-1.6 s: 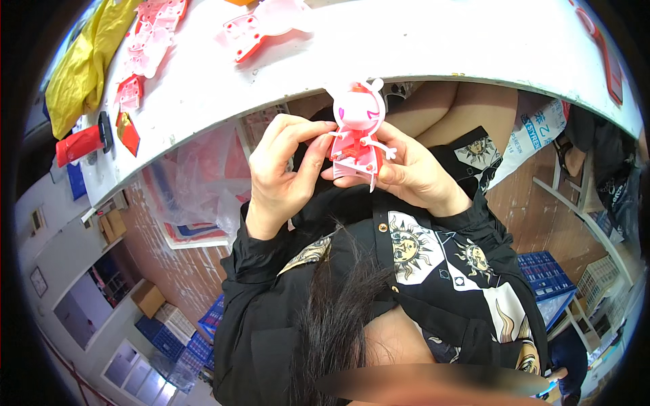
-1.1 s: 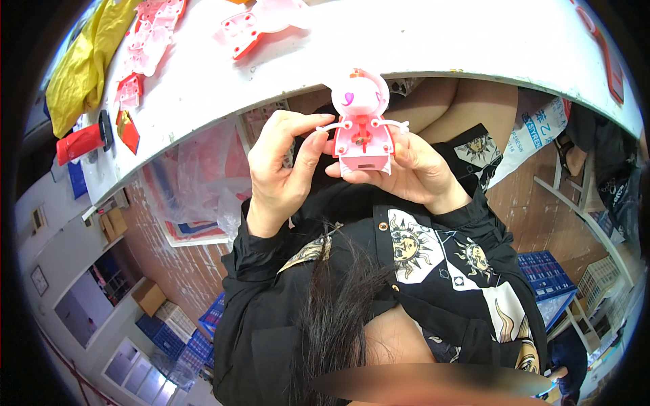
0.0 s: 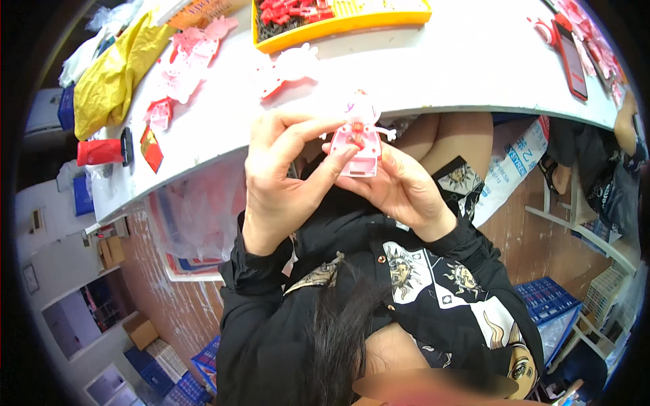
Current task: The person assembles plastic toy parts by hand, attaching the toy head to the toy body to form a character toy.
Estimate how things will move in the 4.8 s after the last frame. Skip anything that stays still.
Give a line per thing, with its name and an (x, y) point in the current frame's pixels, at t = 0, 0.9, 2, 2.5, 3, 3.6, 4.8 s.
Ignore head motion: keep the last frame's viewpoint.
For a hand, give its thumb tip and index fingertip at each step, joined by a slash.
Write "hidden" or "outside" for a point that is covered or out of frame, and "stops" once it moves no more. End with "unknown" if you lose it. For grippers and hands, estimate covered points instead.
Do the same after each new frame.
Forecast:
pink and red pig toy front body with arms: (357, 144) (391, 67) (421, 54) (438, 52) (443, 47) (411, 75) (405, 92)
pink ball-shaped toy head with printed faces: (360, 108) (397, 27) outside stops
small dark metal spring: (357, 142) hidden hidden hidden (416, 17) (405, 64) hidden
left hand: (343, 149)/(337, 120) (408, 37)/(391, 9) (411, 73)/(396, 64) (418, 57)/(406, 54) (420, 27)/(412, 29) (385, 72)/(404, 54) (304, 4)/outside
right hand: (391, 148)/(345, 128) (417, 72)/(383, 51) (415, 84)/(412, 50) (405, 78)/(442, 49) (436, 68)/(451, 46) (459, 93)/(402, 64) (444, 108)/(393, 88)

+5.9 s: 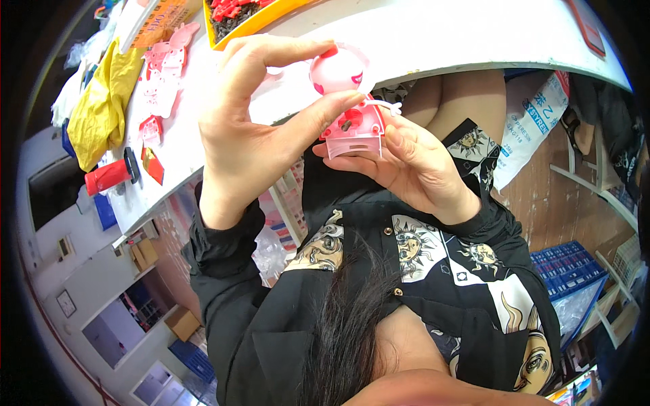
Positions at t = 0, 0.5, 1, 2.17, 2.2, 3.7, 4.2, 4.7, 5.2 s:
pink and red pig toy front body with arms: (354, 118) (353, 114) (351, 116) (353, 111) (353, 109) (376, 82) (388, 79) (362, 62) (314, 60)
pink ball-shaped toy head with printed faces: (338, 73) (337, 71) (342, 76) (341, 77) (341, 76) (378, 44) (398, 42) (377, 33) (300, 35)
pink and red pig toy back shell: (269, 79) (269, 79) (269, 79) (269, 79) (269, 79) (302, 45) (316, 42) (256, 27) (241, 51)
small dark metal spring: (346, 126) (346, 121) (350, 125) hidden hidden (373, 85) (385, 79) hidden hidden
left hand: (327, 97)/(312, 45) (331, 93)/(319, 44) (316, 106)/(309, 61) (341, 130)/(338, 110) (341, 130)/(339, 107) (276, 113)/(297, 83) (314, 70)/(292, 50) (264, 78)/(235, 41) (239, 113)/(218, 64)
right hand: (398, 121)/(339, 105) (394, 118)/(339, 100) (400, 126)/(340, 101) (390, 121)/(340, 99) (390, 120)/(340, 99) (415, 94)/(367, 69) (426, 93)/(381, 68) (388, 88)/(355, 51) (314, 115)/(316, 48)

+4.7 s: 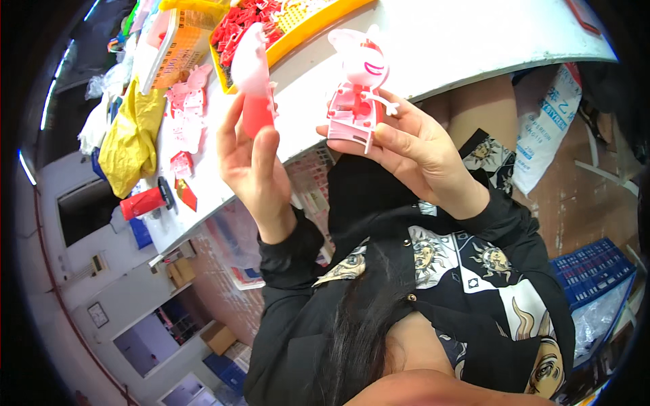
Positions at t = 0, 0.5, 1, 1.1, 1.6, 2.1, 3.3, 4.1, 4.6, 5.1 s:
pink and red pig toy front body with arms: (355, 99) (310, 107) (308, 105) (312, 105) (314, 94) (360, 101) (394, 230) (401, 189) stops
pink ball-shaped toy head with printed faces: (366, 68) (297, 83) (293, 78) (297, 77) (299, 65) hidden hidden (402, 175) stops
pink and red pig toy back shell: (255, 83) (241, 109) (253, 102) (259, 100) (278, 91) (333, 93) (387, 240) hidden hidden hidden
left hand: (270, 127)/(242, 93) (252, 163)/(231, 114) (274, 158)/(239, 114) (281, 158)/(240, 111) (285, 141)/(256, 99) (329, 134)/(293, 92) (393, 254)/(383, 225) (401, 205)/(398, 183) (413, 216)/(405, 185) (415, 218)/(408, 190)
right hand: (379, 124)/(350, 87) (315, 158)/(311, 94) (313, 158)/(312, 89) (311, 155)/(311, 92) (322, 137)/(315, 84) (342, 146)/(339, 96) (406, 241)/(397, 221) (408, 156)/(393, 152) (403, 165)/(389, 149) (394, 179)/(393, 155)

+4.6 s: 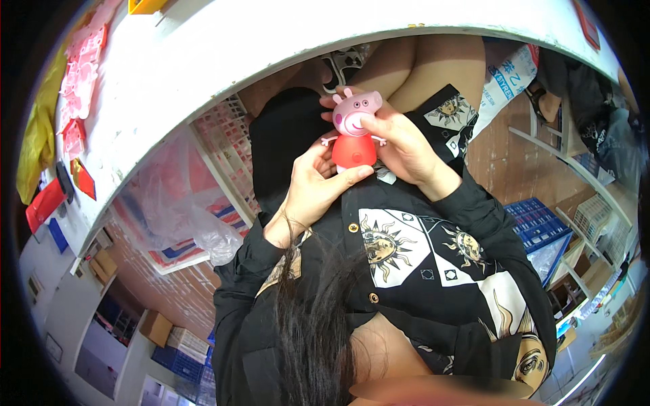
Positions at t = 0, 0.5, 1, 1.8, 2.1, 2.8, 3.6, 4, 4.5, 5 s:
pink and red pig toy front body with arms: (354, 140) (355, 145) (356, 134) (354, 141) (356, 133) (355, 148) (383, 29) (347, 32) (364, 41) (369, 43)
pink ball-shaped toy head with printed faces: (354, 123) (356, 128) (360, 123) (355, 125) (359, 123) (361, 131) hidden hidden hidden (366, 2)
pink and red pig toy back shell: hidden hidden hidden hidden hidden hidden outside (357, 13) (351, 17) hidden
left hand: (369, 174)/(355, 137) (370, 176)/(357, 142) (369, 171)/(358, 139) (369, 175)/(357, 140) (369, 171)/(354, 138) (370, 180)/(355, 141) (334, 104)/(433, 10) (315, 73)/(396, 14) (326, 81)/(398, 13) unknown
right hand: (367, 111)/(340, 92) (352, 129)/(343, 100) (343, 135)/(340, 111) (383, 117)/(352, 112) (354, 128)/(354, 108) (359, 137)/(354, 112) (351, 97)/outside (344, 61)/(351, 9) (344, 74)/(329, 22) (369, 83)/(340, 38)

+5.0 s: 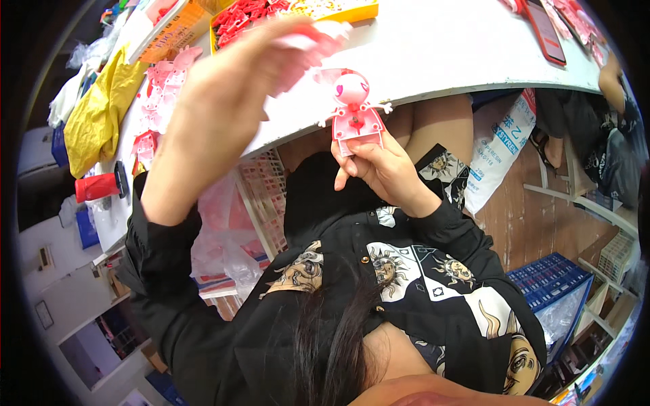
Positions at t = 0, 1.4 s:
pink and red pig toy front body with arms: (355, 117) (342, 147)
pink ball-shaped toy head with printed faces: (351, 89) (336, 121)
pink and red pig toy back shell: (303, 53) (270, 91)
small dark metal spring: (355, 122) (343, 154)
left hand: (279, 52)/(306, 22) (293, 141)/(283, 101)
right hand: (355, 143)/(339, 114) (342, 175)/(328, 144)

